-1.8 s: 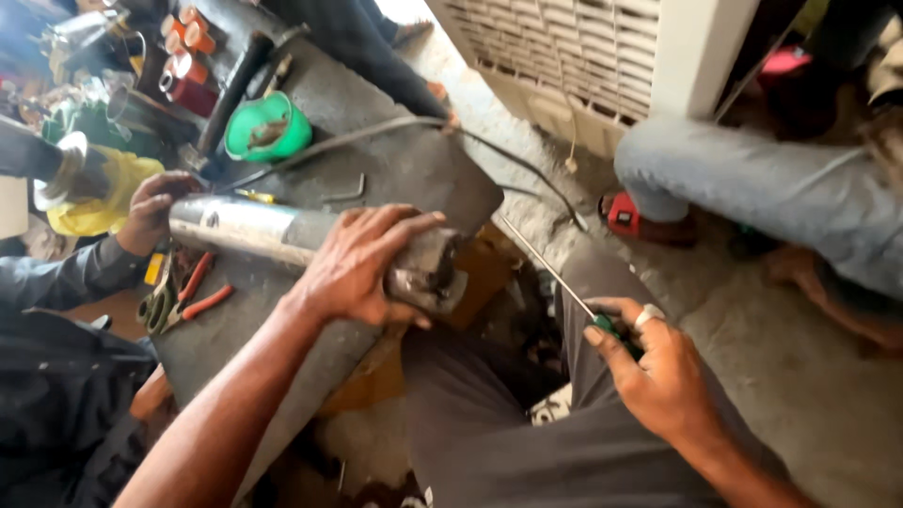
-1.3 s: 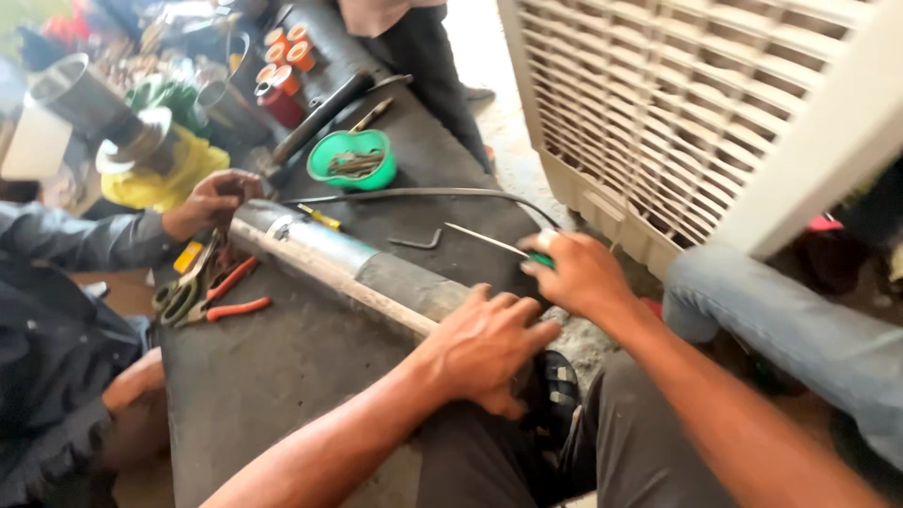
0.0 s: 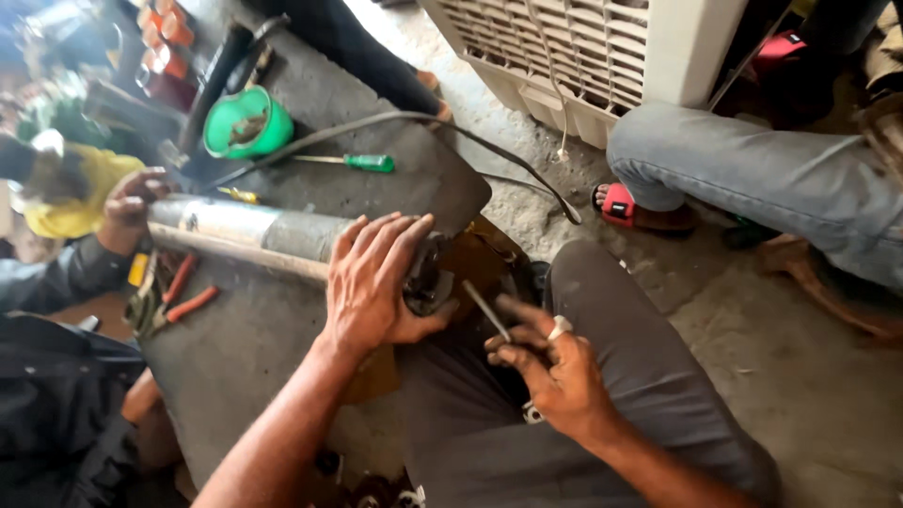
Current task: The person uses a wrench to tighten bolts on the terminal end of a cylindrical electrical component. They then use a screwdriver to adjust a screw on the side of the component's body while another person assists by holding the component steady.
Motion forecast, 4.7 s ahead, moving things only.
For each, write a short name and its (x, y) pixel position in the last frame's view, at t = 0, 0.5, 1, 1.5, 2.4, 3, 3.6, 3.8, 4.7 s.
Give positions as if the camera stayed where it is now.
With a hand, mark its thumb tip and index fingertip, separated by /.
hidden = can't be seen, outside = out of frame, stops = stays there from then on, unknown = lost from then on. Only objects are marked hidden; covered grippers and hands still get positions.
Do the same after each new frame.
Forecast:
left hand: (447, 308)/(430, 215) (444, 309)/(438, 216) (452, 308)/(439, 220) (461, 319)/(456, 251) (456, 317)/(467, 298) (459, 316)/(469, 296) (463, 319)/(467, 299) (467, 322)/(469, 298) (468, 313)/(469, 292)
right hand: (509, 349)/(502, 311) (502, 333)/(487, 307) (514, 324)/(496, 303) (509, 318)/(501, 308) (514, 328)/(521, 318) (510, 312)/(511, 309) (506, 323)/(508, 329) (511, 337)/(517, 322) (513, 311)/(515, 313)

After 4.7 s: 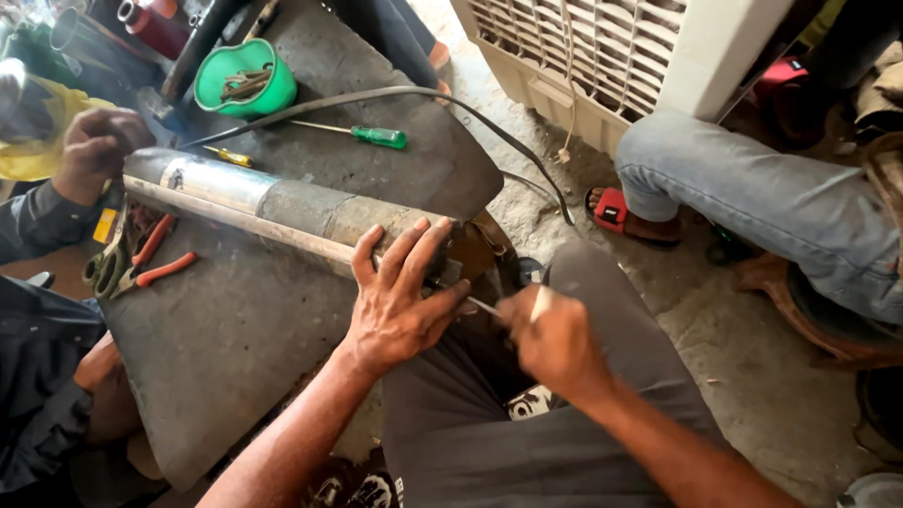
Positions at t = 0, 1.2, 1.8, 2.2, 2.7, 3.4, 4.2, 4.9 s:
right hand: (506, 311)/(508, 313) (492, 319)/(501, 304) (506, 314)/(509, 320) (496, 359)/(505, 307) (512, 305)/(520, 287) (510, 343)/(521, 299) (497, 317)/(515, 279) (498, 340)/(510, 312)

